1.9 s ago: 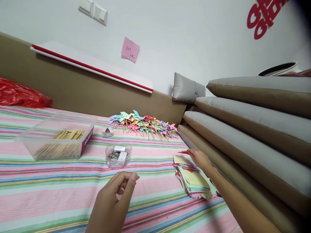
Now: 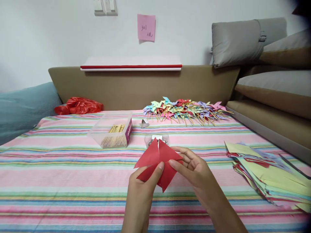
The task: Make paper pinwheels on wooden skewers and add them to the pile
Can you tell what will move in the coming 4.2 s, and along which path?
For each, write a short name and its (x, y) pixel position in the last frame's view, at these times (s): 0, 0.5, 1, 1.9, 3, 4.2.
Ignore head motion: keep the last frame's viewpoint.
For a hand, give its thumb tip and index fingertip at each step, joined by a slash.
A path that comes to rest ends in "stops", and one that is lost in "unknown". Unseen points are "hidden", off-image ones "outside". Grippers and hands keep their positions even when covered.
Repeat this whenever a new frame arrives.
red pinwheel paper: (159, 163) (168, 166) (151, 159) (151, 156) (156, 155) (163, 170)
left hand: (164, 162)/(166, 168) (169, 166)/(168, 159) (150, 157)/(148, 149) (153, 160)/(153, 159) (160, 162)/(162, 154) (163, 169)/(162, 158)
right hand: (172, 158)/(172, 148) (176, 153)/(175, 144) (159, 180)/(156, 166) (163, 169)/(158, 170) (162, 163)/(164, 166) (164, 168)/(161, 172)

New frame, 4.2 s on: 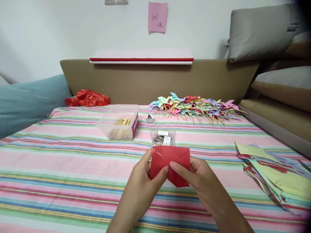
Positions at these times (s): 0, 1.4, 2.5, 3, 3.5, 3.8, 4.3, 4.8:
red pinwheel paper: (170, 164) (168, 151) (159, 149) (164, 150) (165, 149) stops
left hand: (170, 163)/(170, 152) (169, 154)/(166, 159) (159, 150)/(156, 154) (165, 155)/(161, 160) (166, 154)/(162, 160) (167, 155)/(164, 160) (166, 154)/(164, 161) (169, 156)/(162, 165)
right hand: (172, 162)/(168, 166) (170, 154)/(167, 151) (168, 163)/(165, 165) (172, 157)/(169, 160) (172, 157)/(171, 161) stops

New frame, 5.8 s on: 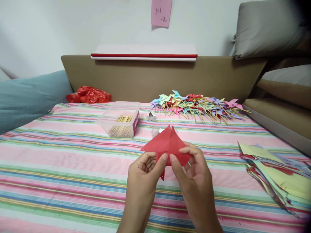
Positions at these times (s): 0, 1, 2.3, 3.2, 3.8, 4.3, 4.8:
red pinwheel paper: (167, 149) (174, 163) (164, 152) (161, 149) (163, 150) (165, 151) (167, 151)
left hand: (170, 155)/(161, 166) (171, 162)/(163, 157) (159, 149)/(160, 154) (162, 150)/(161, 158) (164, 152)/(162, 163) (166, 154)/(163, 164) (169, 155)/(166, 165)
right hand: (173, 155)/(181, 151) (173, 160)/(169, 161) (185, 153)/(182, 147) (170, 160)/(167, 160) (175, 158)/(171, 156) (175, 160)/(174, 161) (175, 159)/(174, 161)

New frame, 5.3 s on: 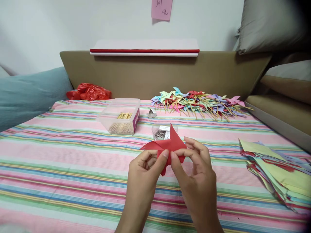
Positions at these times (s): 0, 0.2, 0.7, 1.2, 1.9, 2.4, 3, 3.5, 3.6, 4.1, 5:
red pinwheel paper: (167, 149) (166, 149) (167, 149) (167, 149) (173, 158) (174, 162) (173, 150) (170, 150) (169, 149) (159, 149) (165, 149)
left hand: (170, 151)/(164, 164) (170, 151)/(165, 164) (170, 151)/(167, 163) (170, 151)/(165, 164) (175, 157)/(166, 172) (171, 157)/(169, 168) (172, 151)/(172, 156) (169, 150)/(167, 157) (167, 149)/(165, 156) (158, 145)/(156, 149) (169, 150)/(164, 163)
right hand: (174, 155)/(174, 157) (174, 155)/(174, 157) (174, 155)/(174, 157) (174, 156)/(175, 157) (175, 156)/(169, 153) (172, 161)/(167, 157) (175, 151)/(171, 147) (172, 151)/(171, 148) (176, 149)/(172, 146) (175, 164)/(167, 159) (174, 154)/(174, 158)

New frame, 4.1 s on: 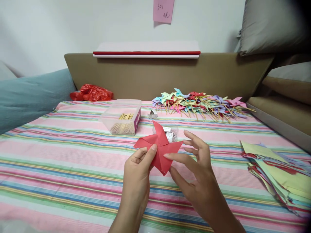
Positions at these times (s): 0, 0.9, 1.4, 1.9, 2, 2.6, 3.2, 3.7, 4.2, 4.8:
red pinwheel paper: (159, 149) (165, 149) (165, 150) (168, 150) (168, 150) (167, 151) (168, 150) (168, 152) (172, 157) (168, 153)
left hand: (158, 146)/(156, 149) (169, 150)/(164, 163) (171, 152)/(165, 164) (173, 152)/(169, 164) (173, 153)/(169, 165) (169, 152)/(166, 162) (171, 153)/(166, 166) (171, 153)/(169, 162) (175, 158)/(168, 171) (168, 154)/(166, 160)
right hand: (175, 164)/(167, 159) (174, 154)/(174, 158) (175, 154)/(174, 158) (174, 154)/(175, 158) (175, 154)/(175, 158) (176, 155)/(174, 157) (176, 154)/(175, 157) (176, 156)/(172, 154) (174, 157)/(168, 154) (170, 155)/(166, 153)

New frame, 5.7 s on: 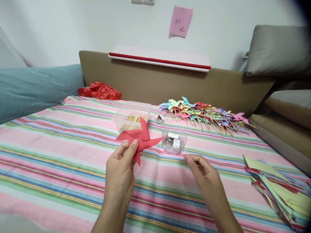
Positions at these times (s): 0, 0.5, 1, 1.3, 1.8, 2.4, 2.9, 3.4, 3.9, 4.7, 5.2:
red pinwheel paper: (139, 140) (134, 140) (139, 139) (140, 140) (139, 140) (157, 141) (162, 141) (165, 143) (187, 156) (202, 166) (204, 168)
left hand: (140, 139)/(136, 144) (133, 139)/(131, 142) (138, 139)/(136, 143) (139, 139)/(137, 144) (138, 140)/(136, 145) (157, 142)/(153, 144) (163, 141)/(159, 143) (165, 144)/(160, 145) (187, 161)/(183, 166) (203, 171)/(198, 178) (204, 172)/(200, 181)
right hand: (188, 157)/(184, 159) (166, 138)/(168, 140) (161, 143)/(163, 142) (163, 146)/(165, 144) (175, 141)/(176, 143) (212, 177)/(206, 167) (200, 189)/(200, 172) (215, 183)/(207, 175) (217, 177)/(211, 173) (212, 175)/(205, 176) (212, 176)/(206, 179)

